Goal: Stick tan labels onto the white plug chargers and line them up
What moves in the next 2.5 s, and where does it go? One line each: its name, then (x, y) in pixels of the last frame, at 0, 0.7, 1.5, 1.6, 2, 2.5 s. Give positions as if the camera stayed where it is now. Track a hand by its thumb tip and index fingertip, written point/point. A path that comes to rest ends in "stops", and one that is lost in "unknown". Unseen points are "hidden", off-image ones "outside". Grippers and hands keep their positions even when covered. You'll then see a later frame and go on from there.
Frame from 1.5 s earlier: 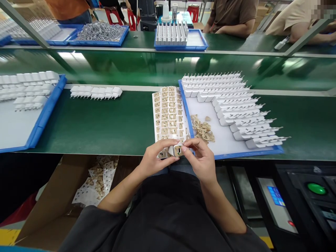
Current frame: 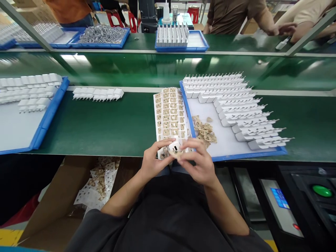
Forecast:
white plug charger: (174, 148) (128, 92) (126, 95) stops
sheet of tan labels: (171, 118) (171, 118) (171, 118) (171, 118) (163, 122) (165, 121)
left hand: (174, 156)/(171, 143) (133, 92)/(128, 91) (170, 127)/(174, 118) (170, 127)/(174, 119) (170, 130)/(175, 119) (175, 132)/(177, 116)
right hand: (182, 159)/(181, 160) (209, 133)/(208, 129) (169, 140)/(169, 135) (169, 140)/(169, 136) (170, 142)/(169, 136) (177, 144)/(175, 141)

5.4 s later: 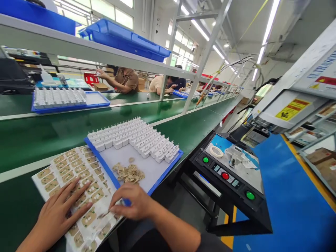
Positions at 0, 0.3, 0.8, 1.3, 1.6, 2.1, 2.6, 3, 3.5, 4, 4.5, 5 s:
white plug charger: hidden hidden hidden (103, 203) (94, 217) (90, 226) (89, 227) (89, 229) (87, 231) (84, 232) (87, 231) (75, 232)
tan label: (103, 214) (115, 206) (123, 204) (111, 216) (96, 233) (95, 223) (95, 224) (94, 225) (92, 228) (91, 233) (94, 233) (107, 225)
sheet of tan labels: (79, 198) (85, 196) (79, 189) stops
left hand: (87, 199)/(92, 180) (102, 180)/(104, 170) (148, 154)/(148, 148) (99, 206)/(100, 197) (100, 225)/(95, 206) (99, 234)/(91, 213) (98, 236)/(91, 214) (99, 235)/(91, 214) (98, 235)/(91, 215) (96, 236)/(86, 226) (98, 235)/(88, 228) (83, 239)/(73, 224)
right hand: (107, 212)/(112, 209) (120, 200)/(121, 202) (125, 203)/(126, 205) (118, 206)/(118, 206) (105, 217)/(106, 217) (102, 211)/(102, 210) (102, 211)/(102, 210) (102, 212)/(102, 211) (97, 217)/(100, 214) (96, 218)/(94, 213) (97, 219)/(94, 219) (112, 207)/(111, 206)

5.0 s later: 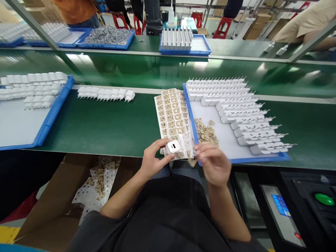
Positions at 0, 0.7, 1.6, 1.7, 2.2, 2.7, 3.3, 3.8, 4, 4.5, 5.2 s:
white plug charger: (173, 147) (138, 94) (138, 97) stops
white plug charger: hidden hidden hidden hidden hidden hidden (196, 143) (172, 157) (169, 154) (163, 156) (149, 152)
tan label: hidden hidden hidden hidden (190, 141) (207, 152) (205, 158) (178, 169) (175, 169) (170, 176) (177, 163)
left hand: (174, 154)/(172, 142) (142, 93)/(136, 91) (176, 127)/(180, 122) (176, 128)/(180, 123) (176, 128)/(180, 123) (227, 126)/(228, 112) (197, 142)/(191, 132) (166, 153)/(167, 150) (161, 149)/(164, 149) (153, 148)/(163, 149) (146, 148)/(157, 144)
right hand: (200, 153)/(200, 152) (211, 137)/(208, 134) (176, 138)/(177, 136) (176, 138)/(177, 136) (196, 145)/(194, 144) (213, 152)/(213, 153) (210, 157)/(212, 157) (182, 164)/(184, 164) (179, 163)/(181, 162) (173, 170)/(176, 168) (181, 156)/(184, 155)

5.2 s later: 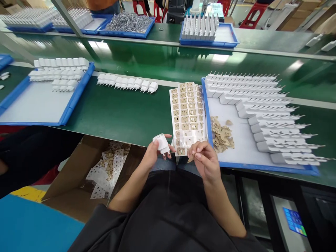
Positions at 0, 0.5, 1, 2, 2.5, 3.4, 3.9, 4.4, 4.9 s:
white plug charger: (161, 143) (150, 129) (159, 124) (156, 127) (167, 123) (200, 127) (204, 129) stops
tan label: (190, 159) (199, 148) (202, 157) (197, 148) (193, 148) (206, 138) (204, 139) (201, 136) (200, 134)
left hand: (160, 139)/(169, 137) (149, 126)/(151, 124) (158, 120)/(159, 117) (156, 123)/(164, 122) (165, 127)/(167, 121) (198, 139)/(195, 126) (199, 140)/(202, 126) (201, 142)/(201, 128) (201, 142)/(202, 128)
right hand: (195, 153)/(198, 152) (204, 147)/(207, 146) (207, 154)/(207, 153) (201, 145)/(204, 146) (200, 147)/(201, 146) (211, 136)/(213, 137) (210, 136)/(211, 136) (207, 134)/(208, 134) (206, 134)/(208, 133)

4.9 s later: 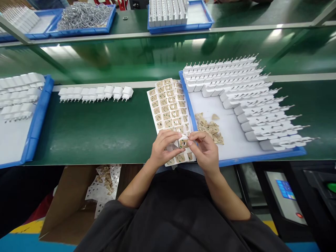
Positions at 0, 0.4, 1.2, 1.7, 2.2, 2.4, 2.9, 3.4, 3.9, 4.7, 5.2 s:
white plug charger: (182, 141) (182, 140) (177, 136) (180, 141) (157, 124) (140, 96) (134, 95) stops
left hand: (186, 150)/(183, 136) (186, 150)/(183, 137) (182, 146)/(176, 142) (181, 148)/(177, 136) (163, 122)/(159, 113) (144, 97)/(139, 90) (167, 110)/(169, 103) (176, 122)/(179, 115) (176, 123)/(179, 116) (176, 123)/(180, 116) (177, 130)/(181, 116)
right hand: (189, 141)/(191, 141) (185, 142)/(187, 140) (182, 137)/(183, 137) (184, 147)/(181, 149) (219, 128)/(222, 121) (218, 128)/(216, 124) (197, 130)/(193, 126) (180, 132)/(182, 127) (180, 132)/(182, 127) (179, 133)/(180, 130) (180, 133)/(180, 125)

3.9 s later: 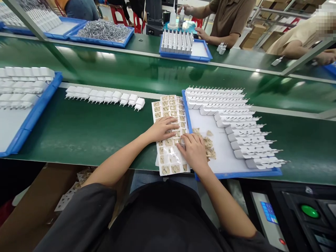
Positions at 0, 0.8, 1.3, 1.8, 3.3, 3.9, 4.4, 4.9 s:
white plug charger: hidden hidden hidden hidden hidden hidden (209, 151) (178, 157)
tan label: hidden hidden hidden hidden (196, 165) (205, 176) (207, 173) (181, 171)
left hand: (176, 134)/(179, 128) (176, 134)/(179, 128) (175, 140)/(181, 128) (176, 140)/(182, 128) (175, 140)/(180, 129) (248, 163)/(250, 150) (214, 155)/(204, 142) (180, 168)/(174, 155)
right hand: (178, 143)/(181, 138) (177, 143)/(179, 141) (178, 143)/(179, 137) (182, 140)/(180, 137) (204, 167)/(201, 166) (211, 178)/(211, 178) (212, 175)/(213, 175) (188, 168)/(188, 168)

